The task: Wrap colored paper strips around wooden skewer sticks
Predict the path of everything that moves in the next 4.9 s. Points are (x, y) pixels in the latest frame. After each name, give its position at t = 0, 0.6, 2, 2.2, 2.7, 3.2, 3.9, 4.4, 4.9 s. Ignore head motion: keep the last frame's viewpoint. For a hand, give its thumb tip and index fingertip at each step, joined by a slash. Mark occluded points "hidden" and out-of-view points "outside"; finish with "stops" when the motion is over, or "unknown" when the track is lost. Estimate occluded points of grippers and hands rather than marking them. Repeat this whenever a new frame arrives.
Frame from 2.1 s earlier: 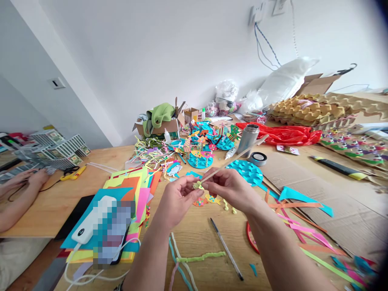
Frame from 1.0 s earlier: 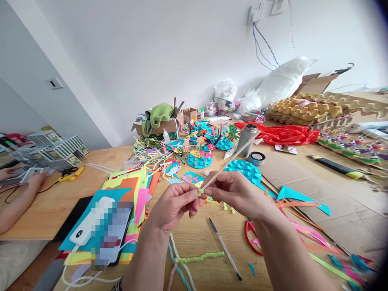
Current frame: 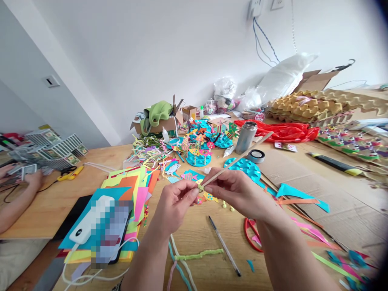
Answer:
wooden skewer stick: (235, 160) (232, 155) (232, 160) (232, 161) (229, 165) (212, 161) (210, 166) (209, 162) (209, 163)
curled yellow-green paper strip: (199, 188) (200, 185) (200, 184) (199, 185) (201, 194) (196, 180) (197, 191) (199, 183) (203, 185)
left hand: (199, 190)/(202, 194) (205, 191)/(201, 180) (197, 187)/(202, 184) (196, 188)/(202, 189) (201, 196)/(204, 205) (199, 184)/(199, 184) (203, 186)/(205, 190) (202, 183)/(201, 187) (206, 185)/(205, 189)
right hand: (204, 190)/(202, 192) (203, 184)/(205, 188) (201, 183)/(200, 188) (202, 185)/(199, 189) (206, 193)/(206, 198) (195, 180)/(199, 184) (203, 181)/(205, 184) (198, 180)/(203, 185) (203, 180)/(206, 184)

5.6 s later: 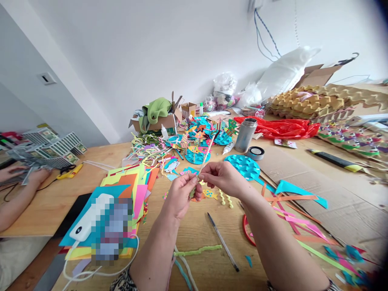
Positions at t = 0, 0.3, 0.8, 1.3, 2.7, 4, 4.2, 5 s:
wooden skewer stick: (205, 161) (207, 162) (206, 161) (206, 162) (197, 161) (194, 160) (194, 160) (197, 160)
curled yellow-green paper strip: (194, 190) (196, 188) (196, 193) (198, 192) (192, 183) (192, 176) stops
left hand: (202, 178)/(200, 182) (203, 180)/(201, 182) (205, 181)/(205, 185) (207, 180)/(206, 183) (196, 173)/(193, 177) (196, 173)/(191, 177) (195, 172)/(190, 177) (196, 172)/(193, 177)
right hand: (197, 176)/(201, 181) (200, 176)/(205, 182) (202, 177)/(205, 182) (201, 176)/(206, 182) (194, 173)/(197, 178) (193, 168)/(196, 179) stops

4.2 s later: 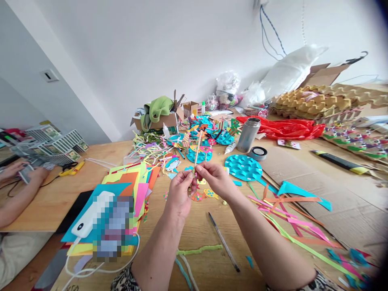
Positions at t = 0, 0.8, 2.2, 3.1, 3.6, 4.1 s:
wooden skewer stick: (196, 159) (200, 160) (234, 155) (218, 216) stops
curled yellow-green paper strip: (193, 176) (195, 178) (206, 185) (186, 176) (185, 176) (181, 175)
left hand: (197, 172)/(192, 176) (198, 171)/(195, 177) (216, 184)/(215, 195) (188, 167)/(187, 170) (187, 168)/(187, 167) (183, 166)/(183, 168)
right hand: (195, 166)/(197, 177) (194, 168)/(198, 177) (233, 144)/(229, 157) (190, 184)/(194, 192) (186, 185)/(190, 191) (183, 189)/(186, 193)

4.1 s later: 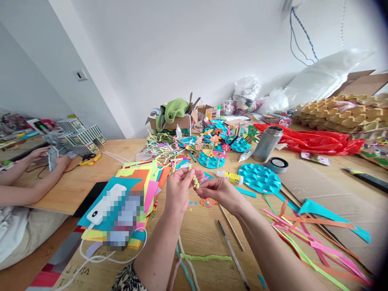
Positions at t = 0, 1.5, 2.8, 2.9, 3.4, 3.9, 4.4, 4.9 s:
curled yellow-green paper strip: (195, 178) (199, 187) (213, 203) (212, 203) (215, 206) (215, 197) (196, 180) (195, 177)
left hand: (199, 169)/(197, 171) (206, 175)/(201, 172) (224, 191)/(221, 197) (223, 191)/(221, 196) (225, 193)/(222, 199) (224, 191)/(226, 194) (195, 169)/(196, 170) (194, 167)/(196, 169)
right hand: (196, 192)/(198, 197) (208, 187)/(204, 188) (214, 180)/(217, 189) (214, 179)/(215, 188) (214, 179)/(221, 191) (216, 173)/(220, 181) (206, 185)/(203, 186) (200, 185)/(198, 186)

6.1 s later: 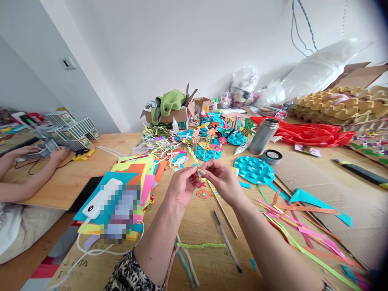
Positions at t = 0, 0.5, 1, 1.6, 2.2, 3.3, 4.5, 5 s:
curled yellow-green paper strip: (195, 162) (202, 173) (196, 162) (209, 166) (209, 165) (208, 159) (220, 164) (223, 176)
left hand: (199, 167)/(197, 170) (206, 173)/(200, 177) (200, 164)/(196, 171) (203, 170)/(205, 172) (202, 170)/(205, 167) (205, 172)/(202, 169) (211, 181)/(211, 182) (218, 190)/(218, 194)
right hand: (201, 171)/(202, 171) (203, 175)/(203, 179) (204, 172)/(203, 173) (205, 170)/(207, 176) (203, 169)/(205, 173) (202, 169)/(205, 173) (222, 157)/(223, 164) (218, 160)/(221, 168)

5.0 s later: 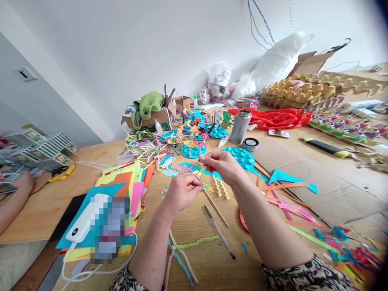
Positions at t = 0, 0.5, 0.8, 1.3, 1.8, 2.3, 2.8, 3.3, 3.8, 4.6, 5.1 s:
curled yellow-green paper strip: (202, 172) (202, 173) (202, 173) (203, 172) (206, 176) (232, 182) (224, 188) (224, 188) (224, 188) (224, 188) hidden
long crinkled yellow-green paper strip: (196, 242) (196, 242) (196, 242) (196, 242) (196, 242) (196, 242) (196, 242) (182, 244) (194, 193) (175, 171) (170, 177)
left hand: (203, 186)/(203, 189) (204, 190)/(205, 191) (203, 190)/(204, 191) (203, 189)/(203, 190) (204, 192)/(204, 193) (207, 193)/(207, 177) (192, 177)/(190, 166) (178, 166)/(175, 158) (182, 171)/(179, 166) (165, 163)/(163, 165) (154, 160)/(151, 163)
right hand: (198, 158)/(203, 164) (199, 156)/(204, 163) (199, 156)/(203, 163) (204, 153)/(201, 159) (204, 157)/(206, 163) (218, 173)/(225, 178) (215, 175)/(218, 174) (191, 238)/(186, 235) (193, 189)/(195, 191) (183, 180)/(185, 192) (198, 200)/(206, 202)

